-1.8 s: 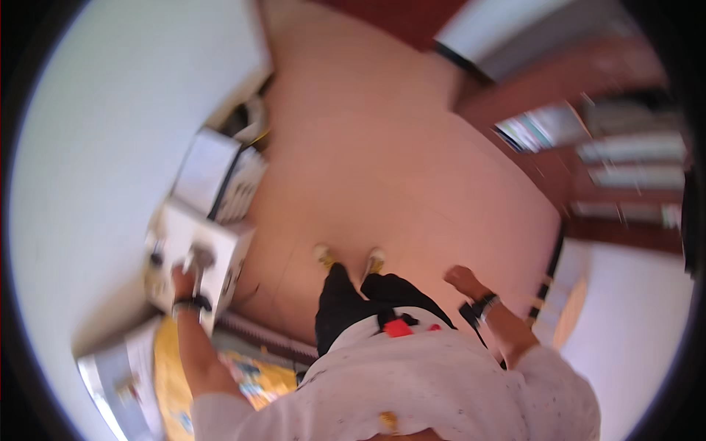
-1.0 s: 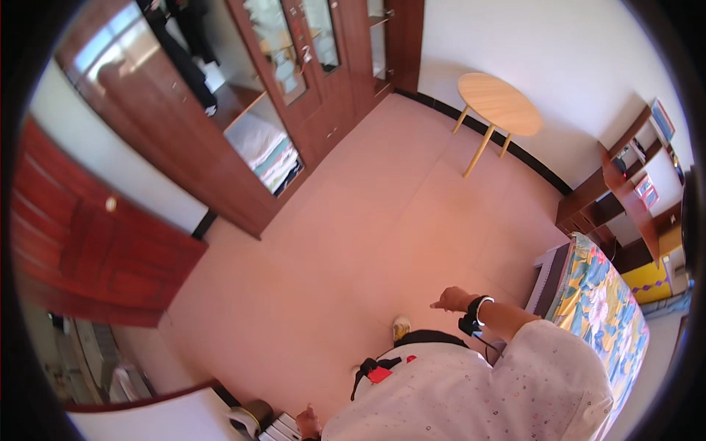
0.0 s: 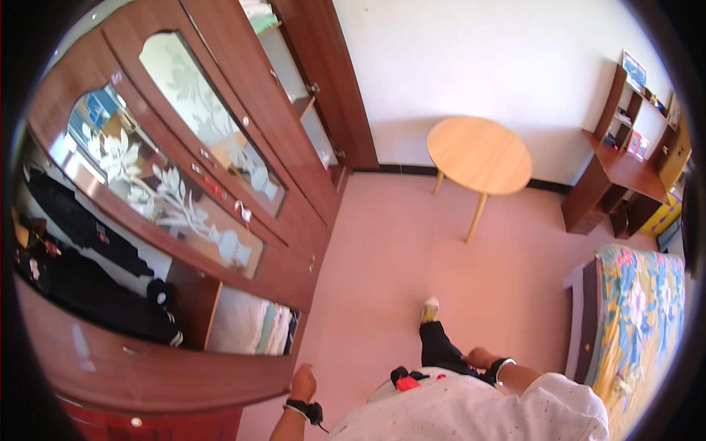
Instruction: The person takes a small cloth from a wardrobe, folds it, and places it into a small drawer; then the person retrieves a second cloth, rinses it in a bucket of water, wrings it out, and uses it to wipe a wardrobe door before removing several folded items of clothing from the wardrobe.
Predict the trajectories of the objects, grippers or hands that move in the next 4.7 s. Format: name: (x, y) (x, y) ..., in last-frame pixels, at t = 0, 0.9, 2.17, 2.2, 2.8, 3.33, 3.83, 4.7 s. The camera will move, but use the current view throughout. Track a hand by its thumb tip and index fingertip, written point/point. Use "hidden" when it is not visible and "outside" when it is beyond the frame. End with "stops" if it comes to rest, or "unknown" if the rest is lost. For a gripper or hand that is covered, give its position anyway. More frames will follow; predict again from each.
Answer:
brown wooden wardrobe door: (265, 105) (265, 105) (265, 105) (265, 105) (265, 105) (275, 169) (294, 179) (295, 185)
left hand: (309, 371)/(311, 367) (313, 260)/(315, 263) (340, 197)/(338, 197) (340, 196)/(337, 196) (360, 199)/(358, 200) (359, 203)/(358, 205) (335, 188)/(332, 187) (337, 174)/(325, 168)
right hand: (460, 358)/(468, 368) (410, 226)/(418, 234) (386, 188)/(389, 191) (381, 187)/(384, 189) (317, 174)/(313, 169) (314, 173)/(306, 169) (331, 172)/(321, 169) (330, 174)/(328, 177)

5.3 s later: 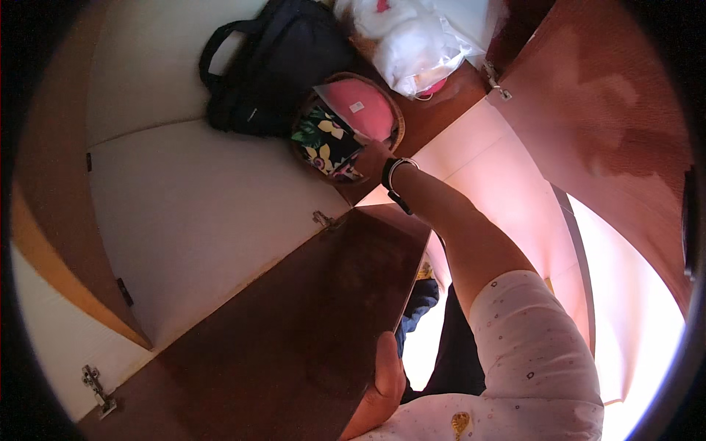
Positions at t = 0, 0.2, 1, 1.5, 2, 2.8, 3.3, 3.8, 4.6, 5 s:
small beige cloth: hidden hidden hidden hidden hidden (415, 106) (519, 199) (533, 257) (304, 435) (239, 427)
brown wooden wardrobe door: (281, 342) (288, 336) (285, 336) (303, 314) (302, 320) (296, 321) (250, 304) hidden hidden hidden
left hand: (395, 359)/(396, 337) (414, 353)/(414, 331) (422, 352)/(416, 327) (424, 353)/(422, 327) (420, 355)/(417, 326) (398, 355)/(388, 313) (368, 276)/(352, 238) (372, 243)/(336, 173) (294, 430)/(316, 424) (226, 421)/(248, 420)
right hand: (367, 167)/(370, 169) (375, 161)/(378, 162) (376, 166)/(374, 162) (388, 164)/(389, 161) (377, 167)/(376, 164) (422, 84)/(412, 83) (542, 176)/(524, 166) (557, 227)/(542, 223) unknown

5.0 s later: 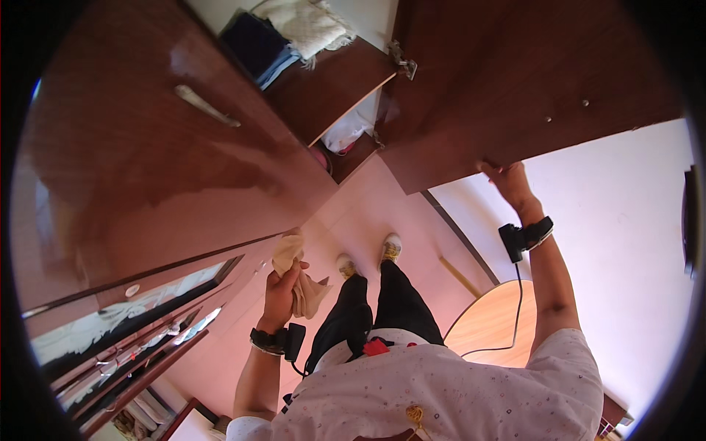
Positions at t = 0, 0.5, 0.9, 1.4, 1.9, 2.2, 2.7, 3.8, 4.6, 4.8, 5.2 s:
small beige cloth: (298, 276) (259, 319) (255, 340) (217, 338) (215, 370) (217, 394) (201, 401) outside outside outside outside
brown wooden wardrobe door: (518, 83) (416, 44) outside (319, 73) (319, 73) hidden hidden hidden hidden hidden hidden
left hand: (295, 265)/(305, 265) (253, 312)/(261, 308) (242, 337)/(248, 330) (207, 344)/(210, 329) (215, 392)/(208, 374) (233, 416)/(222, 401) (228, 409)/(222, 402) (203, 439)/(204, 440) outside outside outside
right hand: (479, 165)/(482, 166) (359, 165)/(372, 170) (334, 134)/(332, 131) (289, 223)/(282, 218) (212, 351)/(209, 351) (203, 387)/(200, 384) (189, 410)/(189, 408) (197, 440)/outside outside outside outside

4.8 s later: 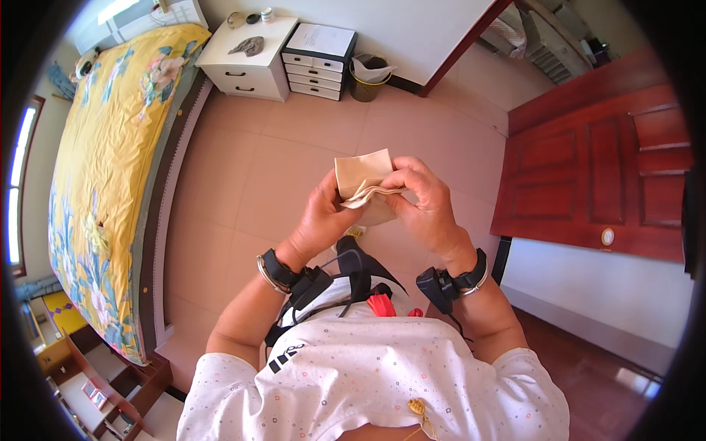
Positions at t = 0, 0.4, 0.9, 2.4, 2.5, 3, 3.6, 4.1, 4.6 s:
small beige cloth: (365, 183) (384, 134) (387, 98) (352, 66) (354, 65) (350, 66) (344, 77) (340, 79) (347, 77)
left hand: (366, 203)/(363, 170) (369, 137)/(377, 126) (374, 94)/(386, 90) (344, 65)/(358, 66) (344, 67)/(360, 68) (339, 76)/(360, 73) (327, 74)/(350, 79) (328, 73)/(347, 81) (323, 79)/(345, 84)
right hand: (384, 196)/(388, 185) (403, 145)/(404, 133) (403, 110)/(408, 96) (376, 73)/(374, 55) (378, 69)/(374, 52) (375, 69)/(373, 52) (368, 77)/(367, 60) (359, 73)/(359, 62) (361, 63)/(373, 60)

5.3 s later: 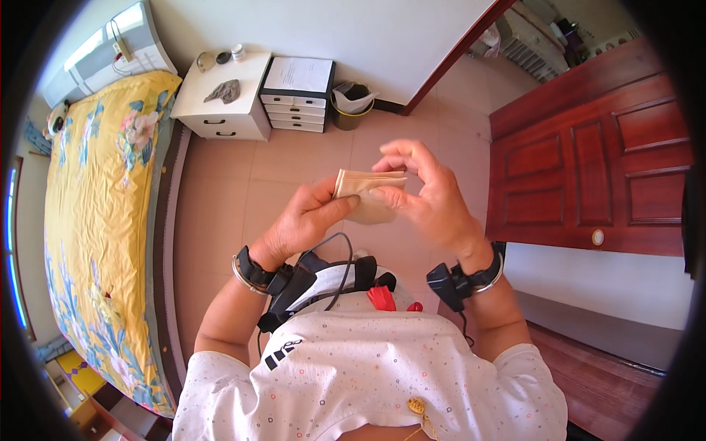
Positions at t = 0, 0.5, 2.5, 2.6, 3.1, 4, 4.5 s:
small beige cloth: (370, 194) (382, 159) (329, 141) (329, 138) (309, 125) (303, 141) (318, 134)
left hand: (357, 201)/(370, 184) (368, 195)/(374, 171) (313, 134)/(329, 138) (310, 130)/(328, 134) (299, 122)/(311, 122) (303, 140)/(304, 137) (292, 118)/(294, 117)
right hand: (376, 187)/(390, 166) (388, 152)/(397, 141) (347, 126)/(340, 119) (347, 124)/(340, 117) (324, 124)/(315, 120) (306, 140)/(307, 141) (321, 133)/(322, 134)

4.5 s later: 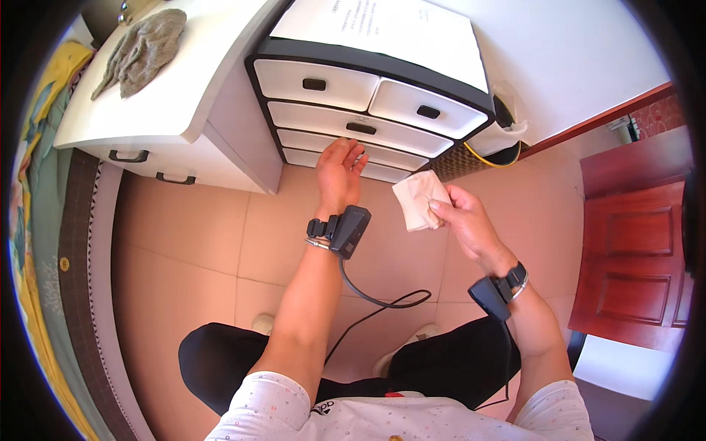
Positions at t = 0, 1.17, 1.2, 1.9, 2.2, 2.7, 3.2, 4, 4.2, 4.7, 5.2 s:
small beige cloth: (420, 201) (451, 173) (456, 171) (450, 163) (463, 163) (475, 177) (462, 181) (462, 184) (461, 187) (454, 185) (448, 156)
wide white drawer with dividers: (360, 128) (361, 170) (361, 171) (353, 188) (358, 161) (364, 129) stops
small white drawer with black handle: (314, 84) (314, 84) (314, 84) (314, 84) (314, 84) (314, 84) (314, 84) (314, 84) (314, 82) (306, 97) (302, 138)
left hand: (343, 143)/(346, 139) (340, 172)/(342, 173) (340, 174)/(341, 175) (344, 186)/(343, 189) (349, 160)/(345, 162) (352, 139)/(351, 136) (344, 152)/(346, 151) (327, 115)/(331, 109) (310, 94)/(317, 90) (297, 105)/(303, 113) (291, 153)/(294, 160)
right hand: (432, 200)/(429, 201) (469, 175)/(460, 171) (471, 173)/(462, 169) (466, 165)/(460, 160) (479, 168)/(474, 160) (491, 181)/(485, 169) (479, 185)/(475, 176) (479, 190)/(476, 182) (477, 192)/(474, 185) (471, 188)/(468, 183) (467, 162)/(461, 156)

